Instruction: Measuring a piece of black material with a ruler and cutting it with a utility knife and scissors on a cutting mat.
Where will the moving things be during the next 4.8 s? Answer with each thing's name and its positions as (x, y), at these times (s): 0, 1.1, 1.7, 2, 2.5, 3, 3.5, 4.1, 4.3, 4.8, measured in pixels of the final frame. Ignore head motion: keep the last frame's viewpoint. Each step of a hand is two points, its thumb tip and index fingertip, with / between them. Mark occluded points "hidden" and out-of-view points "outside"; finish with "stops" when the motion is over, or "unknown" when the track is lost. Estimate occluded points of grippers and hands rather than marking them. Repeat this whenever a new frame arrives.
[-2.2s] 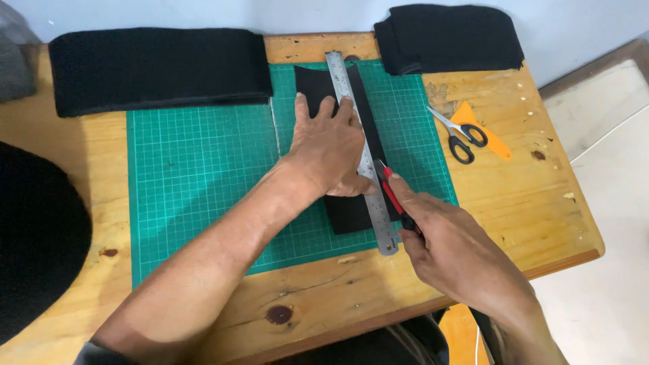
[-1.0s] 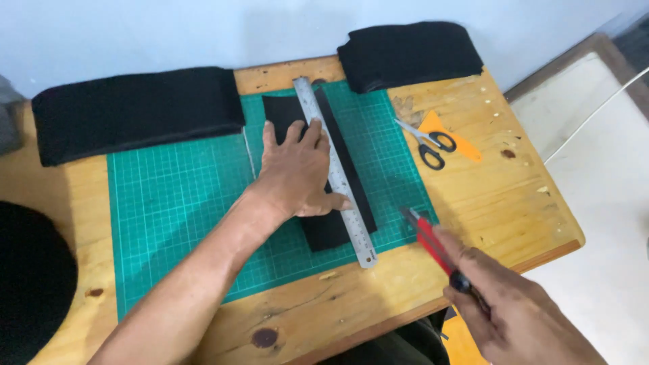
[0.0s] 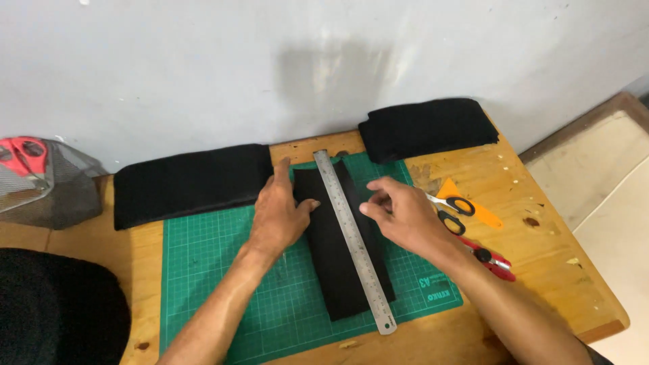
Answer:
black rectangular sheet of material: (337, 239) (329, 235) (327, 227) (332, 254) (331, 257) (329, 231) (329, 205) (323, 184) (316, 174) (308, 162)
steel ruler: (353, 239) (353, 242) (397, 238) stops
left hand: (315, 205)/(287, 159) (299, 195)/(301, 193) (307, 181)/(313, 174) (328, 196)/(326, 196) (326, 199)/(325, 198) (318, 175)/(317, 170) (333, 193)/(322, 174) (333, 189)/(320, 170) (331, 199)/(319, 176) (330, 193)/(315, 165)
right hand: (365, 210)/(367, 189) (332, 218)/(346, 174) (370, 172)/(367, 170) (352, 190)/(351, 193) (355, 193)/(349, 189) (353, 204)/(353, 190) (355, 204)/(357, 199) (359, 202)/(359, 200) (355, 199)/(357, 198) (359, 214)/(354, 196)

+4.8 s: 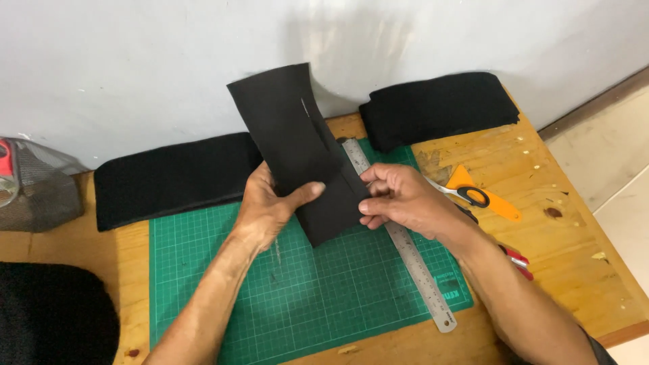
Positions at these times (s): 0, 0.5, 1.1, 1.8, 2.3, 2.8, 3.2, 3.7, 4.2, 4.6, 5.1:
black rectangular sheet of material: (300, 154) (300, 151) (306, 154) (301, 151) (319, 160) (323, 166) (310, 155) (289, 137) (273, 132) (282, 135) (287, 140)
black-handled scissors: (456, 196) (456, 196) (456, 196) (456, 196) (456, 196) (456, 196) (452, 198) (458, 189) (384, 266) (374, 260) (371, 258)
left hand: (325, 188)/(309, 156) (326, 204)/(315, 168) (323, 209)/(314, 172) (320, 205)/(313, 172) (361, 217)/(333, 172) (348, 222)/(334, 175) (342, 217)/(332, 194) (324, 210)/(319, 176) (315, 199)/(302, 163) (321, 202)/(310, 165) (328, 206)/(319, 161)
right hand: (359, 209)/(354, 189) (360, 208)/(354, 194) (358, 207)/(356, 204) (357, 207)/(356, 206) (353, 208)/(353, 206) (473, 206)/(477, 206) (467, 218)/(473, 200) (457, 213)/(481, 193) (384, 289)/(402, 308) (376, 279)/(383, 300) (378, 271)/(390, 297)

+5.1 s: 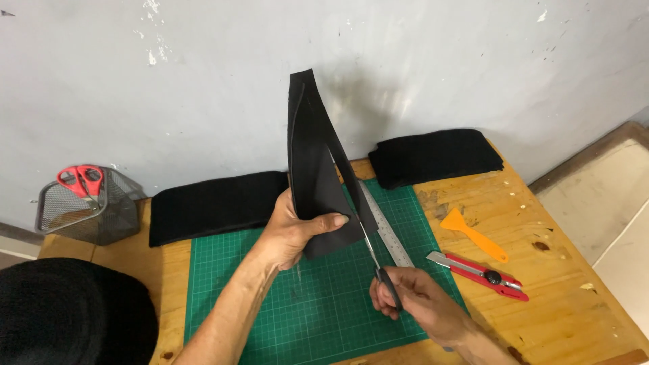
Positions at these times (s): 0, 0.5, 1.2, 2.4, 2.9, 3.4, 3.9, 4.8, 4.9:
black rectangular sheet of material: (316, 170) (318, 171) (380, 220) (340, 282) (349, 295) (341, 298) (344, 298) (334, 259) (342, 273)
black-handled scissors: (379, 269) (381, 272) (415, 192) (384, 212) (376, 216) (377, 211) (378, 205) (366, 234) (367, 239)
thin black offcut strip: hidden (351, 179) hidden (389, 278) (397, 284) (368, 232) (396, 277) (380, 270) (381, 275)
left hand: (345, 221)/(339, 188) (348, 221)/(341, 192) (403, 281)/(402, 232) (342, 224)/(340, 206) (351, 238)/(351, 218) (349, 240)/(351, 219) (353, 231)/(356, 217) (322, 201)/(313, 183) (328, 204)/(318, 186)
right hand: (385, 278)/(395, 302) (382, 288)/(390, 306) (390, 212)/(408, 196) (373, 230)/(376, 226) (363, 232)/(379, 208) (372, 232)/(381, 205) (367, 222)/(383, 202) (375, 238)/(393, 258) (369, 246)/(391, 261)

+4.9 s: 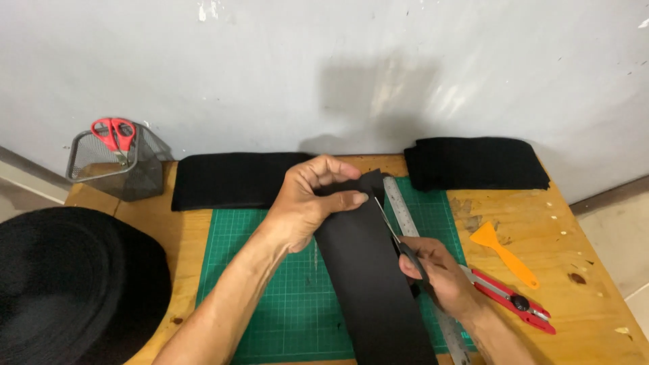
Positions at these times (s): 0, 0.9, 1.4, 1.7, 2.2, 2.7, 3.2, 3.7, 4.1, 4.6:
black rectangular sheet of material: (369, 274) (373, 275) (378, 272) (375, 285) (374, 287) (379, 292) (376, 291) stops
black-handled scissors: (399, 241) (399, 232) (403, 231) (398, 237) (393, 246) (395, 249) (391, 254) stops
left hand: (364, 198)/(357, 177) (381, 211)/(375, 188) (380, 201)/(377, 187) (371, 210)/(372, 190) (370, 219)/(383, 195) (372, 226)/(384, 199) (367, 234)/(373, 210) (368, 237)/(382, 212) (371, 233)/(383, 206) (369, 229)/(380, 208)
right hand: (400, 250)/(420, 269) (396, 249)/(409, 266) (398, 248)/(418, 265) (401, 253)/(415, 271) (393, 260)/(412, 276) (394, 263)/(400, 279) (387, 267)/(358, 265) (389, 267)/(391, 281) (388, 265)/(385, 282) (383, 269)/(358, 255)

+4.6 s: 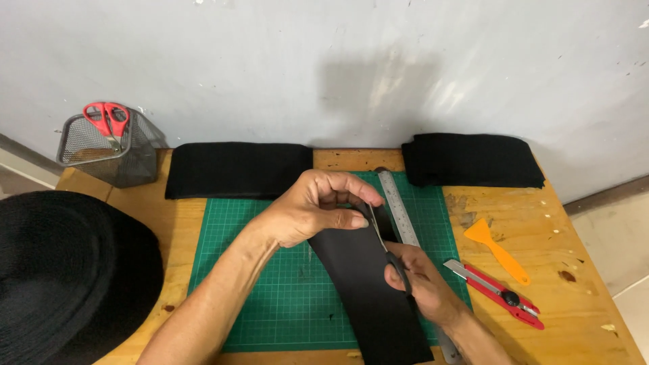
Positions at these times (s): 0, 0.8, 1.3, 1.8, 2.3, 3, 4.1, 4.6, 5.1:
black rectangular sheet of material: (368, 286) (366, 288) (364, 290) (366, 296) (368, 298) (375, 297) (362, 305) (356, 290) (356, 278)
black-handled scissors: (386, 251) (385, 253) (383, 252) (384, 255) (384, 257) (382, 256) (386, 251) (409, 211) (433, 205)
thin black offcut strip: hidden hidden hidden hidden hidden hidden hidden (396, 248) (416, 205)
left hand: (366, 223)/(377, 202) (364, 227)/(378, 203) (364, 230)/(377, 206) (365, 236)/(379, 210) (364, 238)/(379, 213) (366, 239)/(382, 211) (364, 241)/(384, 208) (365, 233)/(383, 206) (357, 206)/(359, 187)
right hand: (379, 264)/(353, 249) (375, 265)/(392, 276) (379, 265)/(391, 281) (378, 267)/(362, 271) (381, 268)/(338, 253) (376, 270)/(384, 279) (388, 264)/(385, 281) (392, 233)/(407, 221) (412, 222)/(447, 210)

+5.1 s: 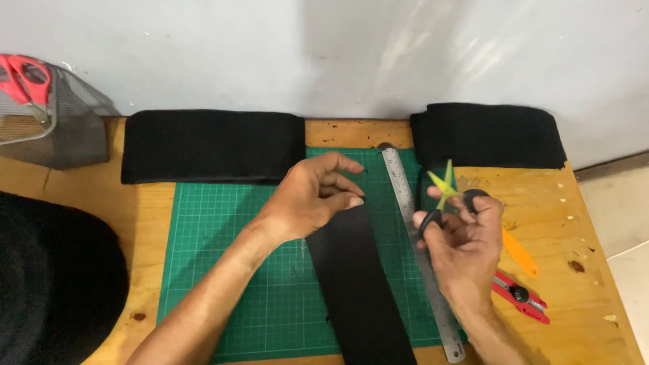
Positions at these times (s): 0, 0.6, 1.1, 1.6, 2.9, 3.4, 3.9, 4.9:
black rectangular sheet of material: (357, 286) (369, 266) (341, 223) (344, 247) (370, 216) (365, 171) (359, 148) (306, 110)
black-handled scissors: (449, 199) (422, 208) (402, 223) (468, 227) (594, 295) (415, 164) (426, 158) (399, 221)
thin black offcut strip: (428, 198) (403, 215) (385, 227) (464, 301) hidden hidden hidden hidden
left hand: (359, 200)/(361, 175) (376, 225)/(367, 179) (340, 202)/(345, 188) (343, 210)/(348, 190) (363, 194)/(366, 140) (369, 174)/(369, 127) (379, 181)/(370, 149) (356, 173)/(345, 147)
right hand: (421, 217)/(465, 206) (399, 229)/(424, 214) (405, 250)/(423, 216) (473, 256)/(496, 219) (550, 297)/(583, 285) (389, 192)/(423, 175) (400, 177)/(426, 159) (395, 241)/(383, 254)

